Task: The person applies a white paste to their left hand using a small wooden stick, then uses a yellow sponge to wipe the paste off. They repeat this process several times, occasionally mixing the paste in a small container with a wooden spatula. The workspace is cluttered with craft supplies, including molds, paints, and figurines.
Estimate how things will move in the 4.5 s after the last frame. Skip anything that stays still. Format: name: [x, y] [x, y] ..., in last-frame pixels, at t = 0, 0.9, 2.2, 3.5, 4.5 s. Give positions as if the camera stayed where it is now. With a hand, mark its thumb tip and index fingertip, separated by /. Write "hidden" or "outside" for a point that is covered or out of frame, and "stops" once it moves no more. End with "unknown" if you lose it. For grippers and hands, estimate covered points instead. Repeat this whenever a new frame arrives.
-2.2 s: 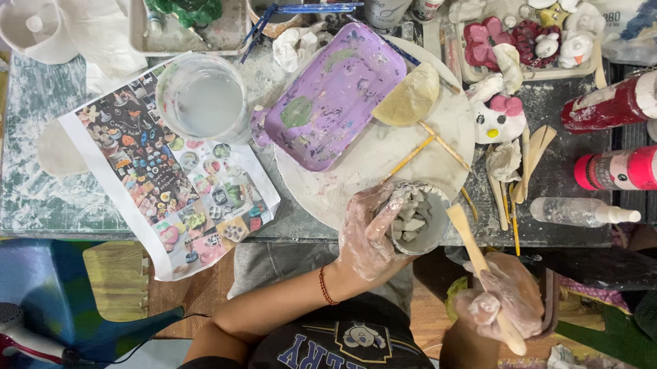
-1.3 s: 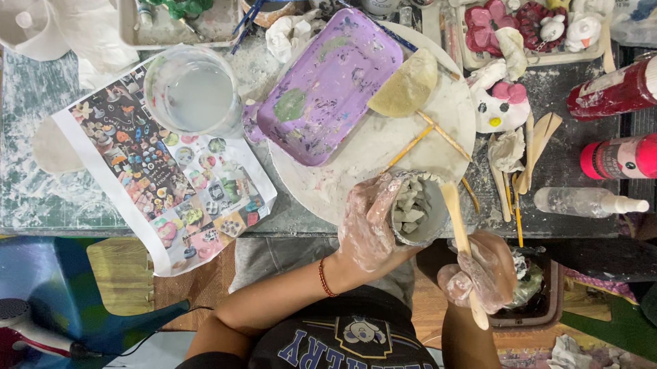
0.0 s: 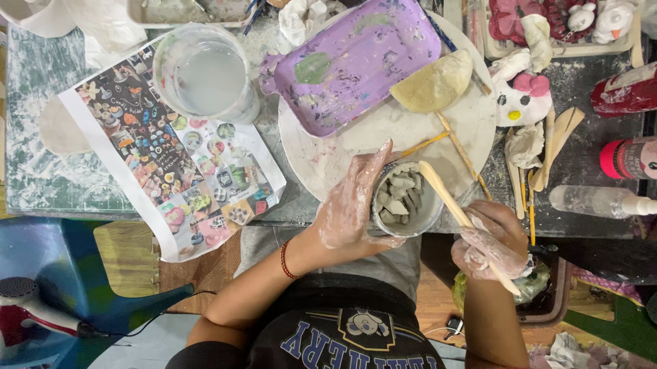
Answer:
long wooden spatula: [468, 228] [445, 226] [438, 256] [492, 232] [518, 236]
left hand: [400, 242]/[384, 156] [391, 243]/[374, 144] [395, 243]/[400, 157] stops
right hand: [464, 240]/[466, 220] [453, 247]/[449, 231] [433, 268]/[431, 249] [509, 242]/[511, 233] [500, 249]/[514, 251]

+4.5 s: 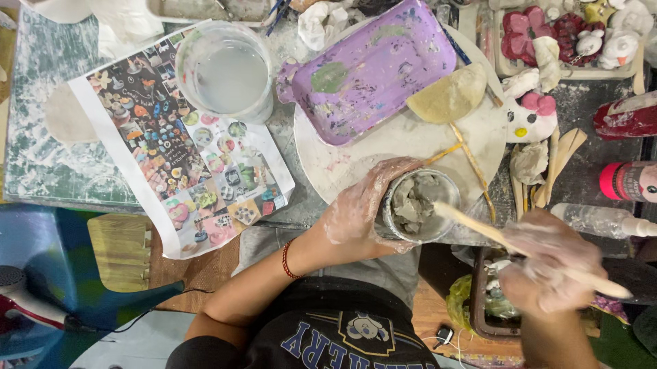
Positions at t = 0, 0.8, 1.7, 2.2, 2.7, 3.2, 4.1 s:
small cup of grey clay pieces: [420, 205] [424, 202] [421, 201] [422, 204] [423, 205] [421, 204] [434, 199]
long wooden spatula: [526, 247] [466, 248] [452, 222] [465, 232] [472, 222] [482, 222] [476, 198]
left hand: [413, 246]/[416, 163] [412, 247]/[416, 160] [418, 241]/[417, 161] [417, 246]/[418, 161] [414, 249]/[419, 163] [418, 243]/[413, 159] [432, 252]/[408, 150]
right hand: [507, 259]/[521, 262] [464, 237]/[462, 242] [450, 210]/[442, 210] [449, 218]/[450, 214] [461, 222]/[457, 208] [469, 200]/[455, 197] [603, 227]/outside

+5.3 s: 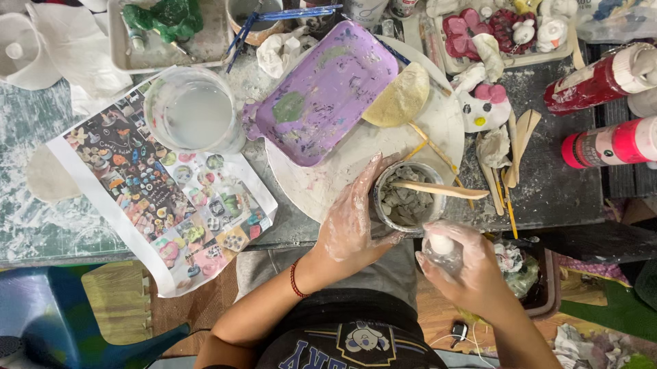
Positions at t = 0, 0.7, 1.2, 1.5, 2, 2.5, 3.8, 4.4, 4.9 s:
clear spray bottle: [443, 255] [459, 262] [462, 260] [462, 262] [462, 261] [459, 259] [479, 203] stops
yellow half-round sponge: [398, 97] [398, 97] [398, 97] [398, 97] [398, 97] [398, 97] [409, 110] [282, 85] [213, 106]
left hand: [400, 234]/[374, 163] [404, 237]/[378, 159] [405, 235]/[378, 160] [402, 237]/[377, 159] [411, 234]/[376, 151] [412, 230]/[380, 153] [358, 132]/[355, 108] [85, 202]/[92, 136] [88, 195]/[91, 144]
right hand: [424, 261]/[440, 225] [439, 265]/[448, 231] [441, 262]/[452, 225] [445, 269]/[452, 229] [443, 267]/[450, 229] [435, 260]/[449, 229] [463, 123]/[472, 66] [250, 82]/[229, 46] [167, 99]/[157, 92]

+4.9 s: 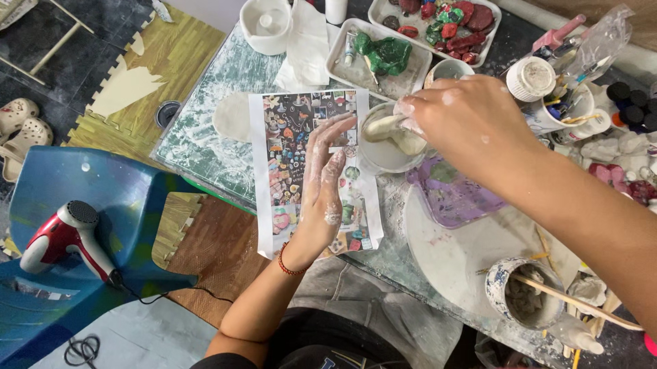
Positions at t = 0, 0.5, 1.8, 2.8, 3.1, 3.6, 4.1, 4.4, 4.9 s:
small cup of grey clay pieces: [525, 293] [525, 293] [536, 289] [533, 287] [548, 284] [542, 294] [539, 288] stops
yellow half-round sponge: [395, 131] [452, 116] [539, 276] [517, 282] [544, 292] [550, 296] [549, 300] [542, 296] [545, 301]
left hand: [339, 158]/[354, 123] [371, 163]/[362, 127] [570, 317]/[577, 298] [580, 349]/[589, 304] [587, 339]/[633, 284] [574, 330]/[585, 291] [557, 315]/[563, 296] [553, 317]/[573, 300] [547, 318]/[571, 302]
right hand: [418, 123]/[412, 114] [489, 125]/[495, 110] [561, 328]/[601, 331] [543, 326]/[565, 318] [572, 333]/[610, 327] [613, 348]/[640, 320] [608, 342]/[623, 309] [602, 340]/[612, 308] [610, 347]/[620, 315]

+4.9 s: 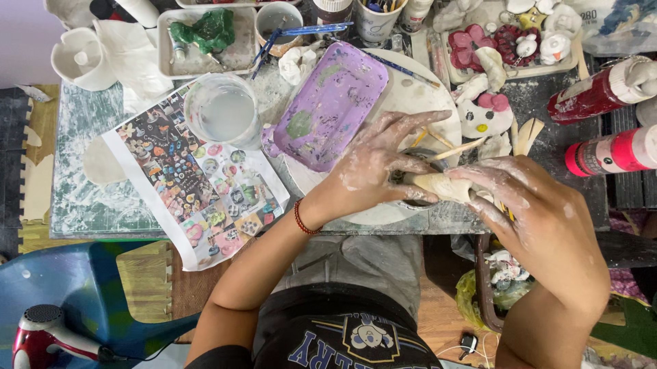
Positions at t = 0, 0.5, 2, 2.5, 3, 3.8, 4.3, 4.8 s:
yellow half-round sponge: [443, 187] [445, 184] [453, 184] [464, 188] [467, 194] [466, 194] [467, 194] [462, 190]
left hand: [424, 205]/[433, 180] [413, 191]/[426, 180] [430, 204]/[441, 178] [411, 193]/[423, 182] [420, 199]/[433, 184] [433, 198]/[463, 166] [431, 201]/[440, 187] [423, 201]/[436, 182]
right hand: [469, 203]/[456, 170] [468, 200]/[455, 167] [480, 202]/[469, 167] [495, 208]/[489, 171] [498, 214]/[498, 181] [499, 216]/[498, 186] [497, 208]/[492, 186] [503, 202]/[495, 184]

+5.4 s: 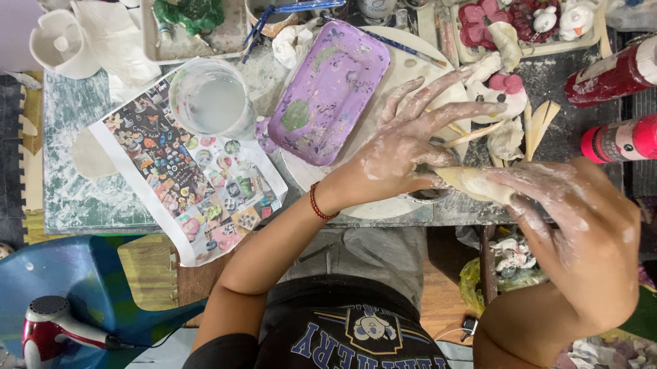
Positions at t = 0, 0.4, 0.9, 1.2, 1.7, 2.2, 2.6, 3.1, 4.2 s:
long wooden spatula: [468, 137] [468, 137] [468, 137] [468, 137] [462, 139] [460, 160] [450, 197] [434, 221] [434, 221]
clear spray bottle: hidden hidden [482, 191] [482, 191] [482, 191] [482, 191] [482, 191] [482, 191] [442, 216]
yellow half-round sponge: [476, 183] [477, 184] [535, 158] [439, 94] [437, 89] stops
left hand: [435, 193]/[454, 183] [415, 185]/[440, 177] [428, 196]/[434, 168] [426, 193]/[436, 168] [417, 174]/[425, 162] [401, 177]/[422, 157] [426, 224]/[433, 146] [387, 135]/[427, 118] [380, 122]/[448, 104]
right hand: [512, 195]/[501, 168] [524, 199]/[513, 174] [558, 181]/[581, 159] [490, 131]/[491, 87] [488, 128]/[494, 103] [468, 162]/[471, 153] [442, 205]/[449, 193] [464, 143]/[473, 127] [445, 235]/[443, 207]

